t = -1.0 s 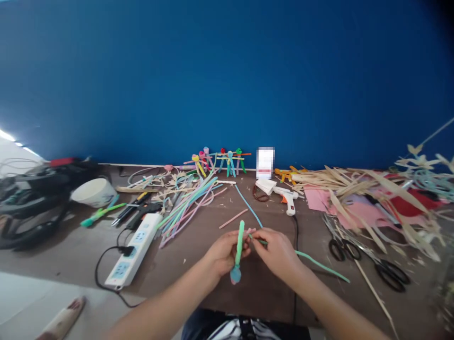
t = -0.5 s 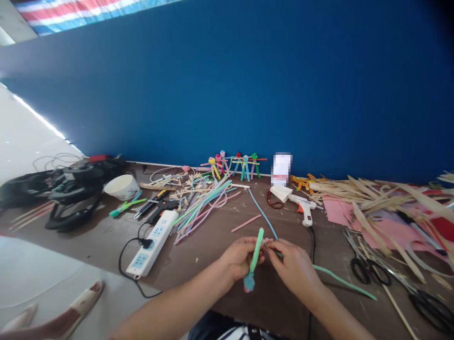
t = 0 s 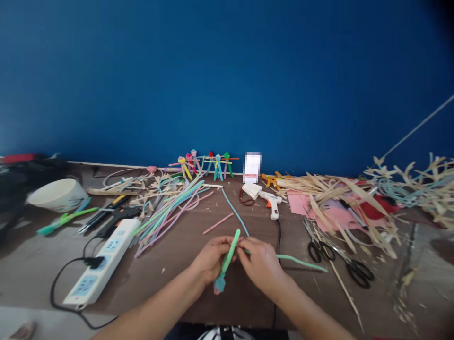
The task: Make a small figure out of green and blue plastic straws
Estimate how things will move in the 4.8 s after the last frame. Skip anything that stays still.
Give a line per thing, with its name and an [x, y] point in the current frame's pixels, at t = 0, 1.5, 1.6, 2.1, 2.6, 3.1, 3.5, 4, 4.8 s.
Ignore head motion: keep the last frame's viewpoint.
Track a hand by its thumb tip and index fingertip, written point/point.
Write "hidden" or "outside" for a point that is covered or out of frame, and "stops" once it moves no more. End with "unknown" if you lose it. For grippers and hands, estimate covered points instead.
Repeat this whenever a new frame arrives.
green-legged figure with blue and pink head: [228, 261] [233, 257] [233, 258] [233, 257] [232, 263] [228, 262] [234, 270] [225, 269] [226, 265]
long light green pipe cleaner: [285, 257] [288, 264] [287, 265] [289, 268] [255, 243] [238, 249] [292, 265] [252, 249] [267, 284]
left hand: [239, 247]/[240, 244] [244, 242]/[242, 248] [243, 243]/[241, 249] [236, 245]/[240, 247] [238, 253]/[243, 254] [234, 244]/[236, 246] [235, 257]/[239, 260] [235, 256]/[239, 259] [235, 246]/[240, 247]
right hand: [241, 248]/[235, 250] [247, 248]/[241, 251] [246, 250]/[240, 252] [247, 259]/[237, 252] [245, 241]/[244, 249] [238, 254]/[236, 261] [242, 253]/[241, 258] [242, 251]/[241, 256] [236, 249]/[239, 256]

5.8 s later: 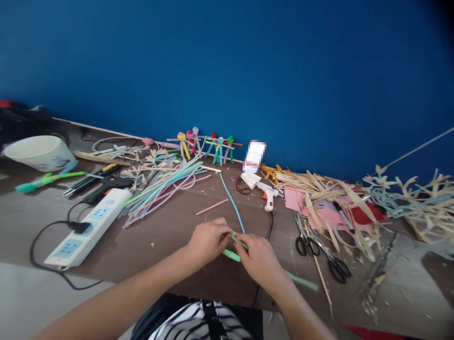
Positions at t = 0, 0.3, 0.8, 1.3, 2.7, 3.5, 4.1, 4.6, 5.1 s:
green-legged figure with blue and pink head: [225, 250] [226, 256] [225, 246] [224, 250] [223, 252] [220, 247] [227, 263] [230, 265] [224, 258]
long light green pipe cleaner: [287, 274] [251, 234] [236, 230] [243, 243] [241, 246] [285, 278] [279, 251] [280, 246] [241, 240]
left hand: [229, 235]/[234, 237] [232, 242]/[236, 248] [231, 230]/[236, 231] [226, 233]/[232, 234] [228, 235]/[232, 238] [232, 232]/[234, 234] [234, 244]/[238, 245] [237, 244]/[238, 247] [233, 242]/[237, 244]
right hand: [238, 244]/[233, 246] [243, 234]/[241, 239] [236, 236]/[240, 249] [238, 243]/[234, 244] [235, 245]/[231, 249] [238, 238]/[235, 237] [245, 242]/[243, 245] [248, 243]/[243, 245] [241, 238]/[238, 245]

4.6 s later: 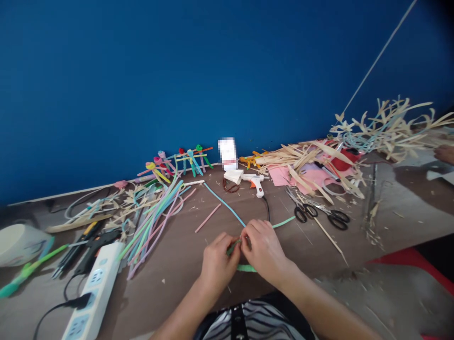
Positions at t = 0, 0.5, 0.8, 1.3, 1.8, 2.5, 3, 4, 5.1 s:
green-legged figure with blue and pink head: [238, 265] [229, 263] [231, 267] [234, 271] [222, 259] [223, 264] [228, 270] [230, 263] [227, 269]
long light green pipe cleaner: [275, 226] [238, 239] [237, 245] [266, 250] [298, 256] [250, 238] [253, 237] [237, 248] [234, 245]
left hand: [238, 243]/[241, 245] [232, 244]/[237, 243] [232, 250]/[238, 246] [233, 251]/[240, 250] [231, 238]/[233, 240] [232, 244]/[234, 248] [235, 250]/[239, 253] [231, 245]/[235, 246] [235, 248]/[235, 252]
right hand: [247, 237]/[243, 241] [237, 237]/[238, 244] [238, 243]/[240, 249] [240, 246]/[241, 251] [242, 243]/[239, 238] [241, 238]/[239, 246] [245, 239]/[244, 245] [241, 256]/[244, 266] [239, 247]/[242, 259]

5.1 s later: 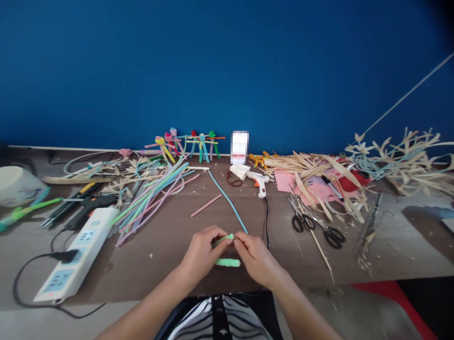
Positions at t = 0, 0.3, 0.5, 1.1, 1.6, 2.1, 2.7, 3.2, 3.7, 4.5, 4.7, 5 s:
green-legged figure with blue and pink head: [219, 259] [217, 252] [217, 258] [220, 256] [218, 249] [218, 246] [216, 249] [222, 263] [217, 251] [222, 259] [219, 256] [219, 249]
left hand: [231, 240]/[230, 244] [230, 240]/[232, 246] [230, 240]/[231, 247] [222, 239]/[223, 245] [220, 232]/[225, 234] [222, 230]/[227, 233] [222, 231]/[229, 233] [230, 245]/[234, 250] [226, 237]/[232, 241] [226, 245]/[232, 250] [228, 241]/[232, 245] [223, 234]/[227, 238]
right hand: [235, 240]/[236, 252] [237, 236]/[237, 246] [235, 236]/[236, 249] [237, 241]/[236, 246] [229, 244]/[231, 253] [232, 234]/[235, 246] [234, 235]/[234, 246] [234, 230]/[236, 240] [234, 227]/[239, 241] [238, 236]/[238, 242] [234, 234]/[236, 244] [234, 250]/[230, 251]

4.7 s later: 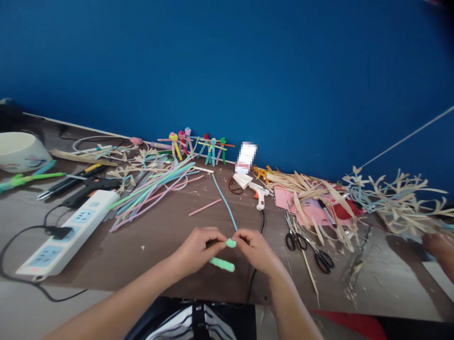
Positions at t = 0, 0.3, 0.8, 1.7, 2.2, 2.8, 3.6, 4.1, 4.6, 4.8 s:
green-legged figure with blue and pink head: [214, 259] [214, 252] [213, 267] [216, 258] [214, 250] [215, 266] [214, 266] [215, 247] [220, 254] [235, 238]
long light green pipe cleaner: [231, 243] [225, 240] [236, 245] [228, 246] [231, 233] [232, 254] [229, 249] [228, 232] [233, 237] [251, 228]
left hand: [226, 244]/[229, 249] [221, 237]/[224, 242] [222, 252]/[228, 256] [216, 244]/[221, 248] [225, 237]/[226, 239] [223, 251]/[225, 258] [219, 251]/[226, 256] [220, 234]/[228, 234] [222, 246]/[233, 231] [209, 226]/[209, 210]
right hand: [232, 239]/[232, 249] [229, 255]/[224, 256] [233, 244]/[234, 247] [231, 256]/[231, 259] [232, 235]/[233, 251] [231, 242]/[231, 248] [231, 241]/[232, 249] [227, 237]/[225, 251] [229, 239]/[227, 247] [246, 230]/[241, 237]

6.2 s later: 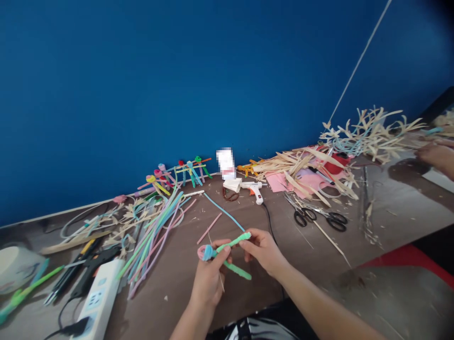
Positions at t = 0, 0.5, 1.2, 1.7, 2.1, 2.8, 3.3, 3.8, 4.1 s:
green-legged figure with blue and pink head: [225, 253] [225, 252] [221, 254] [220, 253] [221, 254] [221, 262] [222, 265] [221, 253] [221, 258]
long light green pipe cleaner: [243, 237] [245, 241] [240, 244] [237, 245] [237, 245] [238, 253] [243, 258] [239, 250] [240, 253]
left hand: [229, 247]/[227, 244] [231, 247]/[232, 241] [230, 252]/[233, 247] [227, 246]/[226, 243] [227, 246]/[227, 244] [228, 261]/[234, 257] [230, 263]/[235, 260] [230, 252]/[229, 250] [231, 258]/[232, 257]
right hand: [239, 242]/[240, 245] [239, 246]/[241, 248] [240, 255]/[236, 242] [238, 257]/[233, 244] [238, 261]/[233, 245] [236, 258]/[237, 255] [234, 246]/[239, 254] [241, 253]/[234, 249] [241, 256]/[236, 254]

